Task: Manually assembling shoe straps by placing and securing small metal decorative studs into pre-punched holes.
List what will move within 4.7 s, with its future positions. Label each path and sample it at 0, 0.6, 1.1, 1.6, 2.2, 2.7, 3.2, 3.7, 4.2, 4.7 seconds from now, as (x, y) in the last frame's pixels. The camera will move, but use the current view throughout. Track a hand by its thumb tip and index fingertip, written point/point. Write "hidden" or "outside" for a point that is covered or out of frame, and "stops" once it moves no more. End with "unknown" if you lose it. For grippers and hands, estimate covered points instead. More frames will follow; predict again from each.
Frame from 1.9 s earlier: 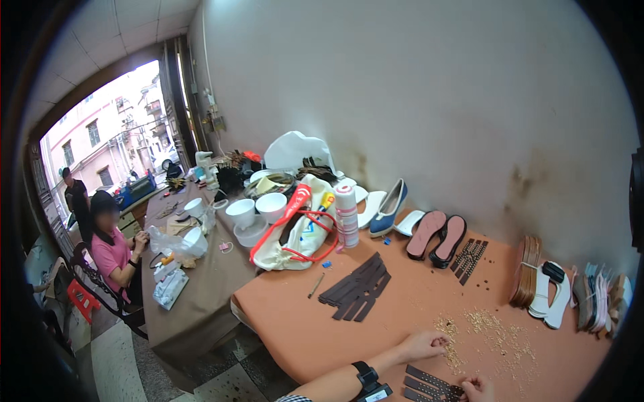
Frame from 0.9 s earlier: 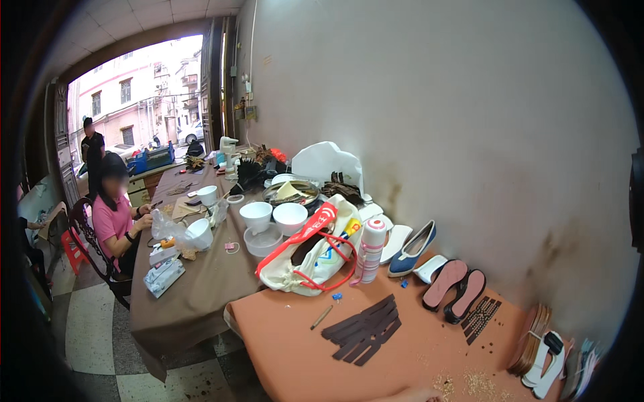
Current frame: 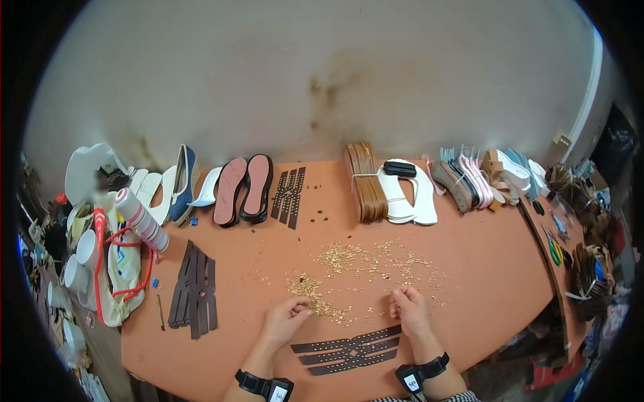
small gold metal studs: (394, 265) (385, 268) (374, 286) (384, 277) (371, 277) stops
right hand: (395, 290)/(393, 296) (357, 276)/(370, 251) (345, 327)/(354, 284) (359, 309)/(370, 271) (378, 269)/(379, 257) (374, 257)/(370, 256) (372, 253)/(369, 252) (373, 258)/(372, 257) (370, 257)/(372, 258) (370, 286)/(377, 286)

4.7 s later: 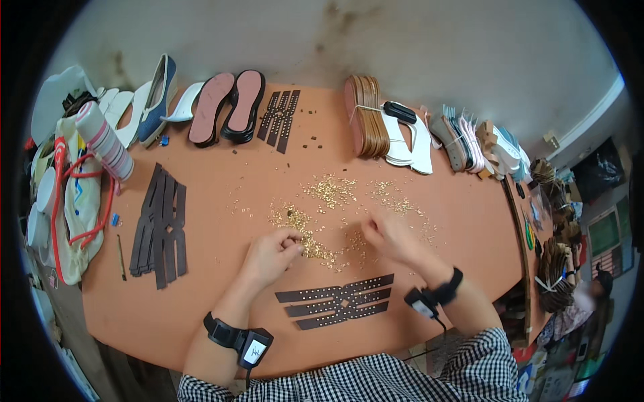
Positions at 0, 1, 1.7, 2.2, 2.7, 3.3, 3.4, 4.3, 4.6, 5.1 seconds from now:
right hand: (365, 227)/(371, 229) (367, 294)/(369, 288) (362, 294)/(366, 286) (373, 232)/(374, 227) (374, 215)/(375, 212) (378, 214)/(378, 211) (381, 213)/(380, 209) (379, 212)/(381, 211) (379, 209)/(384, 210) (381, 283)/(384, 279)

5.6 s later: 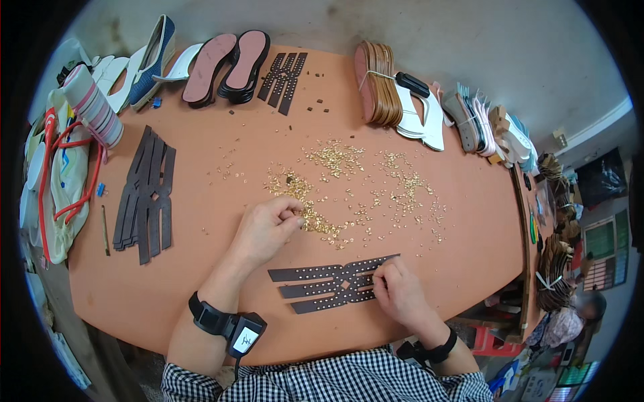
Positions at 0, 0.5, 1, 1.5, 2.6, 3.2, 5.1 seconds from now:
right hand: (378, 280)/(381, 274) (377, 278)/(380, 273) (381, 280)/(383, 276) (373, 278)/(373, 273) (374, 242)/(375, 240) (374, 185)/(375, 182) (377, 278)/(381, 271)

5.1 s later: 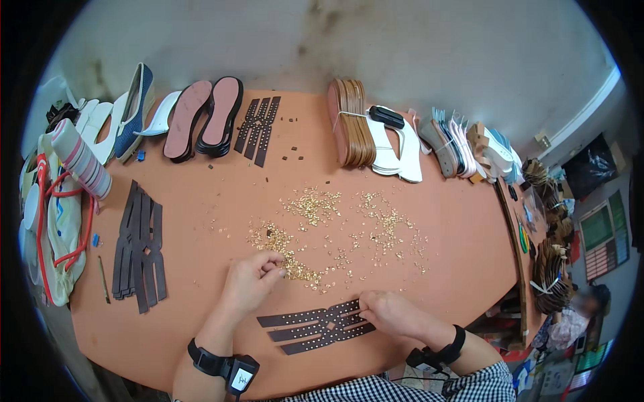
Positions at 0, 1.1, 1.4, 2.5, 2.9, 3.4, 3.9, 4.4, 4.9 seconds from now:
right hand: (364, 313)/(367, 306) (371, 216)/(370, 214) (367, 215)/(370, 213) (375, 301)/(379, 296) (371, 308)/(373, 303) (370, 306)/(373, 303) (366, 306)/(370, 302) (367, 305)/(371, 304) (360, 267)/(358, 261)

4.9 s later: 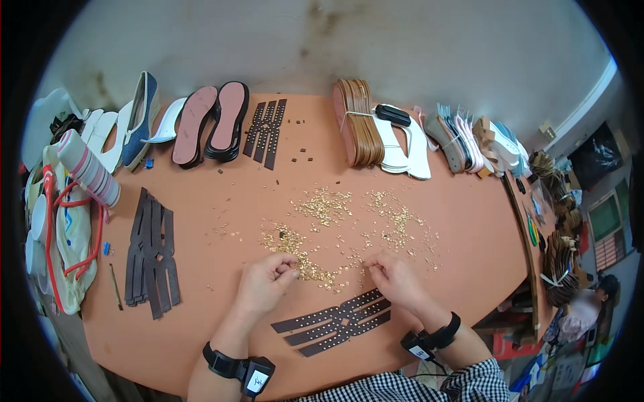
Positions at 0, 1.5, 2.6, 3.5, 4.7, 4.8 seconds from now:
right hand: (373, 267)/(371, 261) (386, 312)/(389, 309) (374, 313)/(380, 307) (370, 311)/(376, 309) (396, 251)/(396, 247) (395, 250)/(395, 246)

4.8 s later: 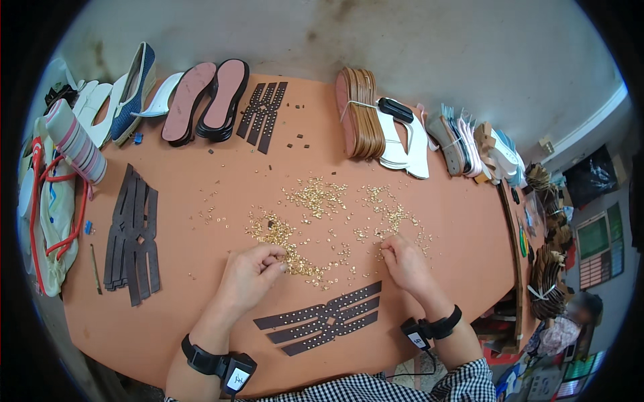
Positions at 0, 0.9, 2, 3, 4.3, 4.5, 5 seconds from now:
right hand: (387, 248)/(387, 245) (371, 283)/(373, 279) (357, 307)/(360, 301) (360, 301)/(359, 298) (374, 276)/(376, 272) (362, 304)/(366, 300) (356, 313)/(359, 308)

